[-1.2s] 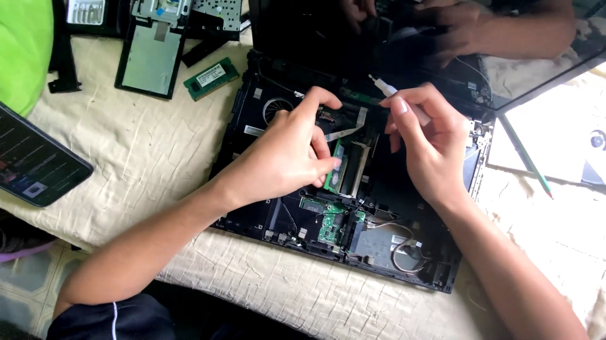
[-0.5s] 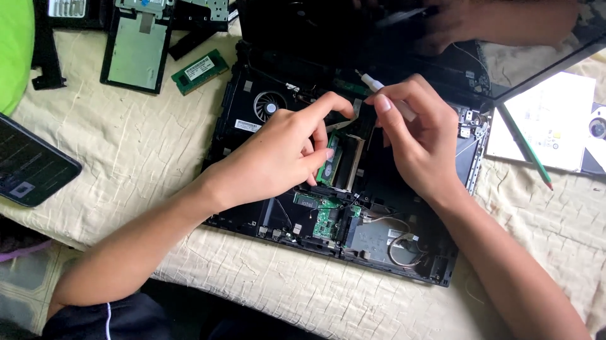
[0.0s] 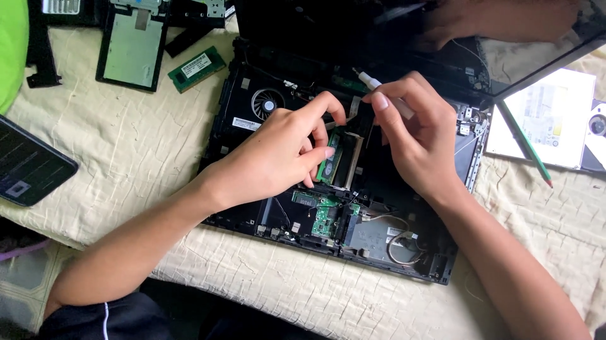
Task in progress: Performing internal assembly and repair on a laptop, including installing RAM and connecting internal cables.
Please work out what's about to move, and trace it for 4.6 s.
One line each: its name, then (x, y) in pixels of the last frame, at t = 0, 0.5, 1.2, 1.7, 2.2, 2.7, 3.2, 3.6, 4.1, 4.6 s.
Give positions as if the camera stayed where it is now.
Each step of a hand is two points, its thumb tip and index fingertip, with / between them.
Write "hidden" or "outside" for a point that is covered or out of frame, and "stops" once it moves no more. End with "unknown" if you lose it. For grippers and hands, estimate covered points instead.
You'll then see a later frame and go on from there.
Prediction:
green RAM module with white label: (197, 69) (197, 69) (197, 69) (197, 69) (197, 69) (197, 69) (197, 69) (199, 69) (201, 70) (220, 57)
white pen-shaped screwdriver: (384, 93) (384, 96) (386, 98) (385, 99) (383, 98) (385, 104) (380, 115) (380, 106) (387, 109) (389, 108)
left hand: (333, 152)/(344, 129) (333, 154)/(334, 145) (317, 152)/(350, 138) (327, 151)/(339, 138) (332, 153)/(326, 137) (335, 152)/(307, 142) (296, 110)/(288, 100) (251, 48)/(251, 39) (208, 76)/(193, 56) (224, 50)/(214, 59)
right hand: (378, 94)/(367, 104) (378, 95)/(368, 104) (379, 96)/(369, 107) (377, 96)/(370, 108) (377, 94)/(370, 105) (374, 97)/(366, 104) (374, 105)/(366, 97) stops

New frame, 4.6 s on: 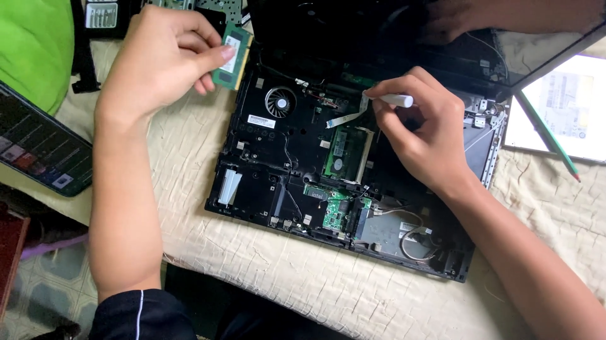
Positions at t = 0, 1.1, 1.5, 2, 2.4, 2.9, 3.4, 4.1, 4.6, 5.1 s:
green RAM module with white label: (231, 57) (328, 95) (330, 95) (335, 99) (336, 103) (337, 106) (339, 107) (331, 106) stops
white pen-shaped screwdriver: (390, 99) (386, 115) (388, 109) (395, 108) (392, 110) (454, 106) (407, 110) (383, 125) (382, 133) (376, 128)
left hand: (235, 51)/(226, 59) (333, 100)/(323, 89) (335, 99)/(319, 95) (339, 106)/(329, 92) (340, 112)/(331, 106) (338, 110)/(330, 106) (340, 114)/(337, 102) (337, 114)/(329, 105) (339, 118)/(329, 109) (338, 118)/(327, 109)
right hand: (378, 99)/(367, 97) (391, 112)/(379, 110) (389, 111)/(382, 110) (394, 108)/(393, 105) (387, 108)/(387, 109) (454, 86)/(455, 102) (400, 103)/(391, 107) (368, 120)/(372, 113) (373, 125)/(371, 120) (368, 126)/(366, 118)

